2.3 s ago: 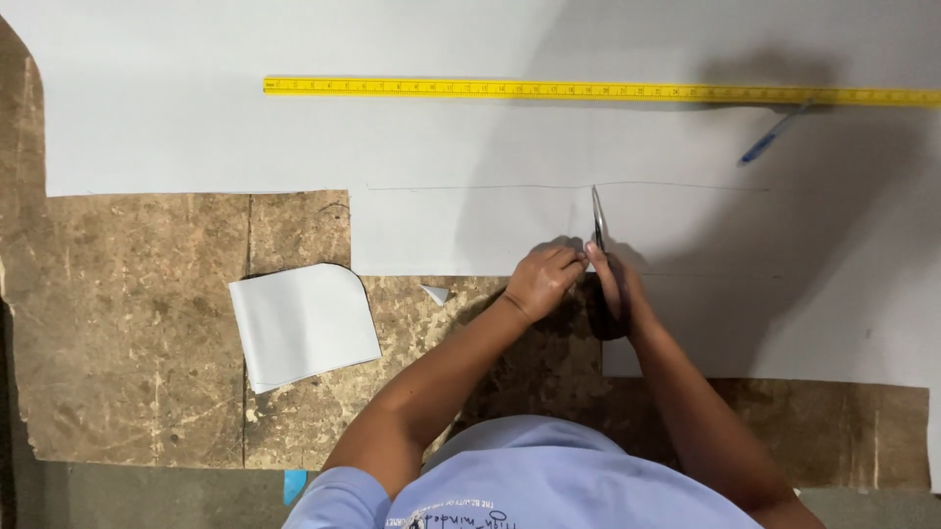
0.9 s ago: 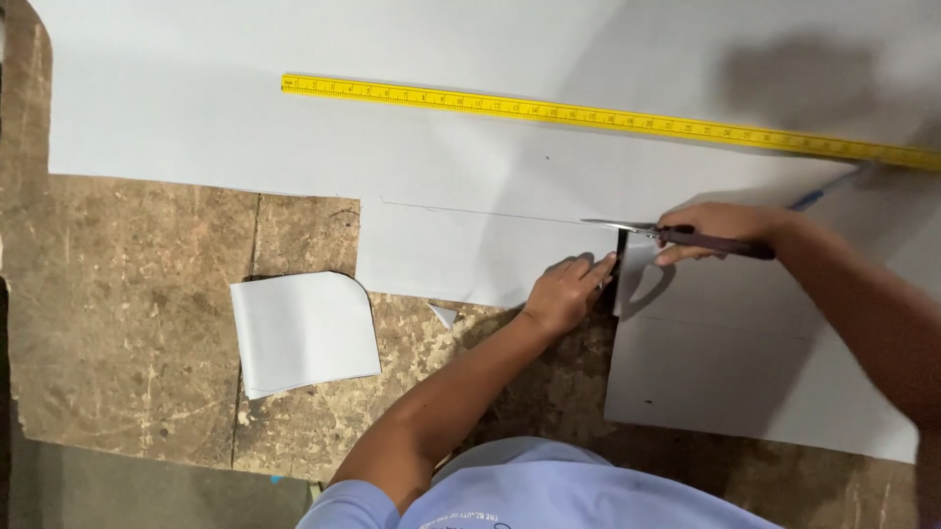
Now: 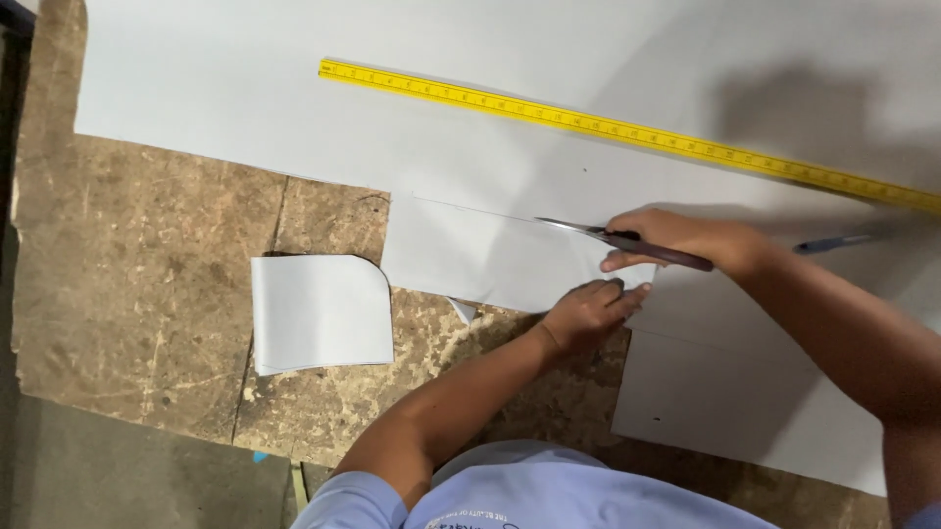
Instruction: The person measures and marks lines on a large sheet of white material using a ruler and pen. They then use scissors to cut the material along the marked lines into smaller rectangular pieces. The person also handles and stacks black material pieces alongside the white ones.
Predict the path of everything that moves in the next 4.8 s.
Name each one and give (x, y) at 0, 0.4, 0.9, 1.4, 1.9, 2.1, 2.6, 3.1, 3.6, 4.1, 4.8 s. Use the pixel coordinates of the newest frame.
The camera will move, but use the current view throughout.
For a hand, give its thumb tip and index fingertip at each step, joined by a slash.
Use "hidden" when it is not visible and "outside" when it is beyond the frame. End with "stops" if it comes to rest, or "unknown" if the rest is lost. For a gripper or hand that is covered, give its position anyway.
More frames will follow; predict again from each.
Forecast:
large scissors with maroon handles: (615, 240) (576, 232) (499, 218) (463, 217) (753, 294) (759, 380) (739, 464) (732, 424) (812, 464) (838, 497) (759, 505)
white strip with black backing: (512, 259) (509, 262) (504, 268) (565, 314) (494, 316) (492, 322) (563, 318) (575, 360) (620, 457) (632, 475) (611, 480)
left hand: (632, 306)/(639, 291) (634, 313)/(643, 292) (638, 329)/(645, 310) (663, 424)/(694, 423) (397, 319)/(399, 313) (399, 319)/(402, 311) (535, 310)/(503, 269) (536, 359)/(535, 320) (554, 450)/(556, 408) (563, 451)/(570, 409) (619, 482)/(599, 420)
right hand: (598, 264)/(604, 246) (555, 259)/(570, 243) (475, 244)/(499, 228) (425, 231)/(454, 227) (741, 284)/(723, 291) (740, 384)/(745, 399) (716, 472)/(722, 457) (694, 423)/(713, 401) (724, 450)/(778, 427) (734, 485)/(803, 462) (666, 503)/(722, 467)

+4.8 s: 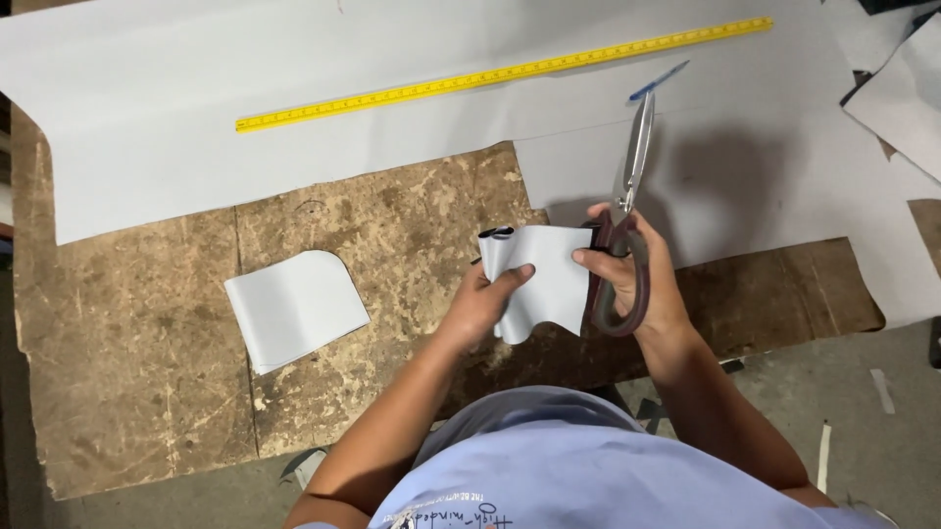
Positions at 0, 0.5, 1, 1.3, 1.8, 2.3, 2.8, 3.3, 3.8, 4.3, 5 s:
large scissors with maroon handles: (623, 215) (577, 269) (559, 289) (562, 283) (563, 308) (562, 303) (560, 291) (568, 289) (570, 307) (574, 292) (805, 312)
white strip with black backing: (538, 276) (509, 259) (516, 255) (509, 257) (493, 278) (484, 293) (496, 250) (514, 256) (496, 274) (485, 287) (287, 277)
left hand: (541, 270)/(524, 257) (519, 256)/(496, 263) (520, 253)/(492, 256) (514, 258)/(483, 248) (491, 284)/(464, 242) (488, 306)/(473, 253) (508, 254)/(478, 245) (527, 259)/(490, 241) (503, 281)/(473, 242) (489, 296)/(458, 260) (540, 248)/(538, 230)
right hand: (569, 254)/(592, 209) (556, 288)/(554, 260) (537, 304)/(533, 290) (545, 311)/(546, 299) (545, 335)/(547, 315) (543, 336)/(550, 306) (545, 312)/(536, 291) (550, 310)/(546, 305) (551, 331)/(555, 312) (557, 316)/(564, 297) (792, 314)/(778, 322)

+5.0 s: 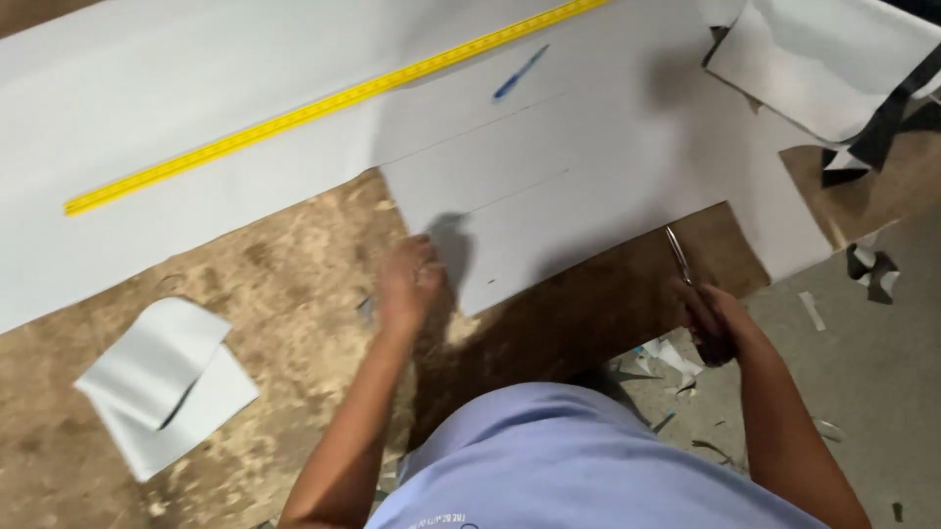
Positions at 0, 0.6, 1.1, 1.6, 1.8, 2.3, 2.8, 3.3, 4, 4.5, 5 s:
large scissors with maroon handles: (691, 291) (713, 260) (703, 235) (684, 197) (679, 179) (679, 175) (675, 163) (691, 120) (658, 130) (610, 154) (548, 179)
left hand: (427, 274)/(423, 254) (666, 231)/(664, 225) (670, 227)/(669, 224) (683, 218)/(678, 219) (677, 219)/(673, 221) (650, 179)/(633, 168) (659, 178)/(644, 165) (662, 184)/(645, 168) (664, 197)/(654, 170) (676, 189)/(672, 166) (693, 200)/(694, 178)
right hand: (678, 297)/(671, 304) (703, 258)/(701, 278) (690, 227)/(685, 255) (675, 189)/(673, 217) (669, 174)/(669, 196) (673, 164)/(673, 197) (671, 154)/(671, 186) (698, 137)/(681, 137) (663, 147)/(666, 145) (609, 175)/(613, 165) (546, 204)/(557, 189)

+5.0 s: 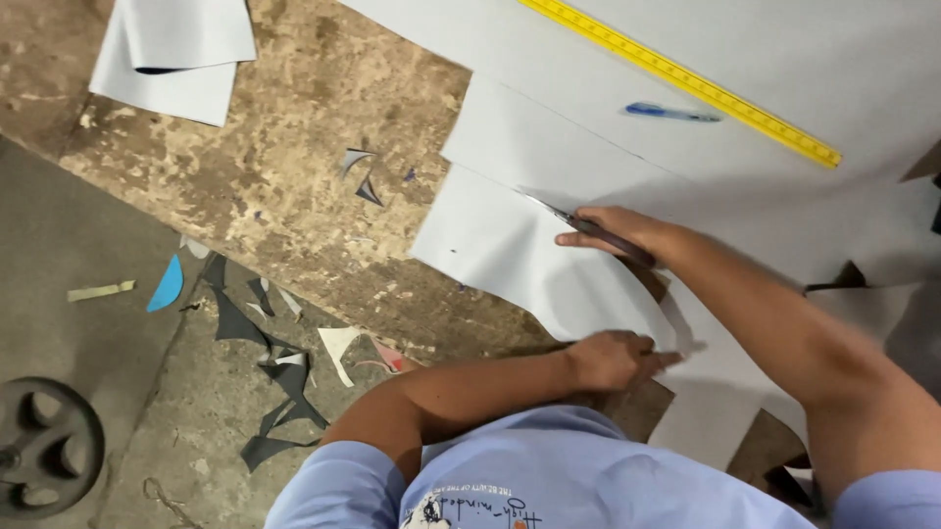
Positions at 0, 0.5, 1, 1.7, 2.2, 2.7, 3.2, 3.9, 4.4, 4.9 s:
large scissors with maroon handles: (582, 225) (485, 177) (605, 188) (621, 307) (587, 276) (652, 235) (658, 276) (692, 312) (604, 345) (588, 360)
white strip with black backing: (538, 267) (530, 290) (457, 252) (438, 248) (453, 253) (488, 261) (502, 272) (546, 318) (550, 293) (546, 309)
left hand: (660, 366)/(681, 353) (635, 432)/(671, 428) (331, 190)/(338, 168) (407, 231)/(379, 193) (417, 244)/(416, 218) (446, 253)/(432, 221) (445, 225)/(448, 219) (522, 293)/(535, 254) (538, 289)/(520, 232) (535, 301)/(516, 240)
right hand: (556, 239)/(581, 241) (457, 193)/(488, 198) (584, 192)/(589, 209) (606, 305)/(605, 321) (541, 284)/(568, 263) (571, 251)/(618, 219) (580, 282)/(630, 253) (597, 299)/(659, 281) (586, 341)/(594, 321) (556, 356)/(569, 325)

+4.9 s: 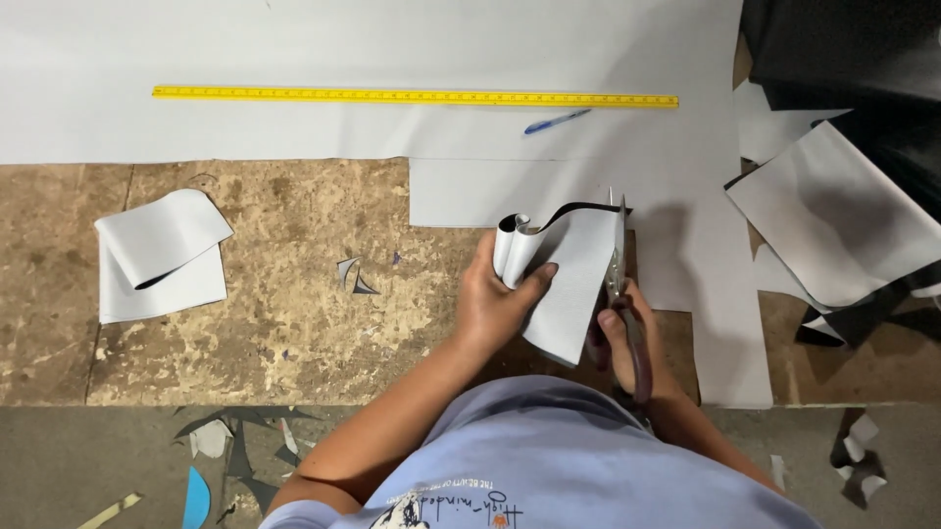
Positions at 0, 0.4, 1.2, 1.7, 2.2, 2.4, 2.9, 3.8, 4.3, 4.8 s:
large scissors with maroon handles: (617, 297) (604, 315) (532, 322) (535, 279) (636, 286) (625, 252) (625, 251) (618, 206) (617, 192) (628, 183)
white strip with black backing: (566, 279) (529, 281) (428, 299) (385, 291) (232, 233) stops
left hand: (557, 272)/(518, 240) (526, 287)/(497, 228) (417, 313)/(415, 243) (373, 288)/(357, 250) (434, 228)/(417, 208) (585, 241)/(592, 211) (603, 229)/(601, 230) (604, 225)/(603, 226) (604, 215)/(602, 211) (615, 182)/(600, 174)
right hand: (594, 302)/(588, 286) (588, 335)/(585, 318) (509, 346)/(517, 319) (521, 289)/(517, 290) (626, 271)/(610, 309) (621, 243)/(602, 282) (606, 238)/(599, 263) (606, 190)/(603, 225) (605, 177)/(605, 211) (622, 173)/(620, 203)

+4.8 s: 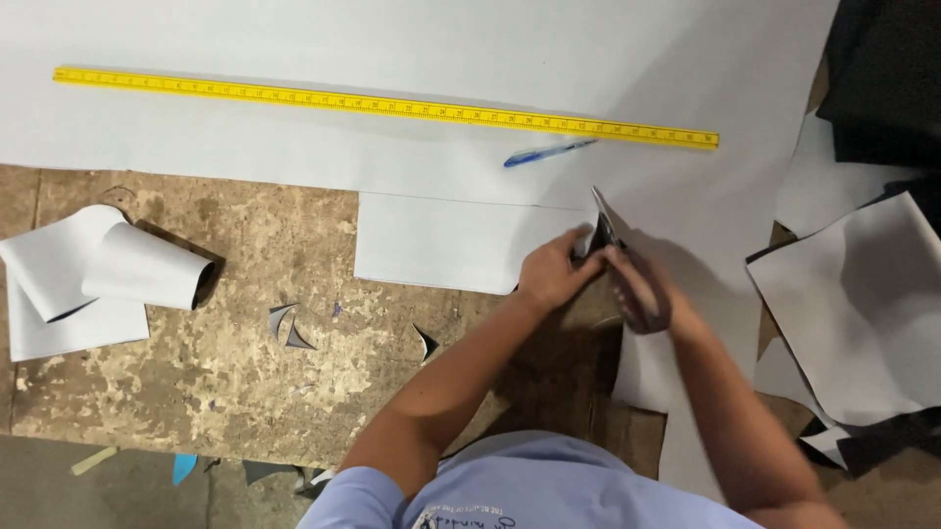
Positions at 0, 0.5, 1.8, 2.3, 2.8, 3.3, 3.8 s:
large scissors with maroon handles: (617, 253) (649, 228) (463, 213) (381, 238) (570, 330) (561, 417) (504, 368)
white strip with black backing: (473, 244) (475, 251) (462, 272) (490, 372) (336, 355) (378, 344) (376, 364)
left hand: (599, 254)/(587, 233) (589, 274)/(595, 246) (592, 318)/(598, 300) (571, 403)/(585, 383) (234, 366)/(238, 353) (331, 340)/(305, 331) (338, 375)/(333, 338)
right hand: (610, 244)/(605, 270) (635, 256)/(655, 250) (435, 242)/(467, 225) (355, 242)/(375, 249) (552, 332)/(569, 350) (539, 428)/(549, 432) (466, 380)/(494, 355)

